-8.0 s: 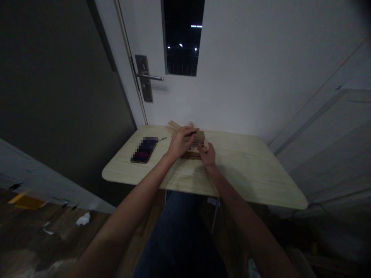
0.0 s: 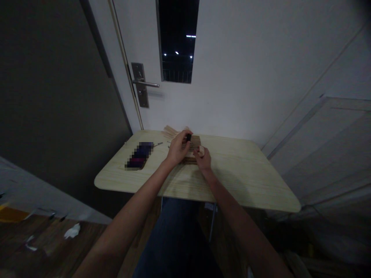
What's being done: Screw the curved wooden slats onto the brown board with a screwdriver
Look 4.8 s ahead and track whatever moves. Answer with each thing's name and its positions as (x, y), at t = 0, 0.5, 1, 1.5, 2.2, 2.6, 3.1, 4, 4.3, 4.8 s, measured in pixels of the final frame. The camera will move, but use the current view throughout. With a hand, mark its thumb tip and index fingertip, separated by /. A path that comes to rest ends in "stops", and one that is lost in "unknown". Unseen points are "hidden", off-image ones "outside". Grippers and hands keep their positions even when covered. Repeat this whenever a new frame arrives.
left hand: (188, 143)/(192, 136) (192, 141)/(191, 135) (188, 141)/(191, 135) (191, 140)/(192, 135) (190, 140)/(191, 133) (185, 152)/(181, 140) (185, 161)/(176, 143) (182, 155)/(180, 150) stops
right hand: (195, 150)/(198, 149) (195, 150)/(199, 148) (195, 150)/(198, 148) (195, 151)/(199, 148) (189, 144)/(189, 134) (185, 144)/(186, 129) (183, 143)/(184, 135) (188, 136)/(182, 132) (185, 138)/(183, 131) (188, 139)/(183, 131)

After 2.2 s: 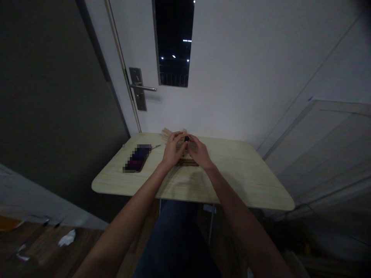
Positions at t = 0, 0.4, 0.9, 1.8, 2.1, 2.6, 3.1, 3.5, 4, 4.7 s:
left hand: (187, 142)/(188, 136) (182, 154)/(178, 142) (182, 163)/(174, 146) (179, 157)/(178, 153) stops
right hand: (186, 146)/(186, 136) (182, 146)/(183, 131) (180, 145)/(181, 137) (185, 139)/(179, 135) (182, 141)/(181, 134) (186, 141)/(180, 134) (184, 140)/(179, 132) (179, 143)/(181, 136) (184, 141)/(183, 135) (187, 141)/(182, 135)

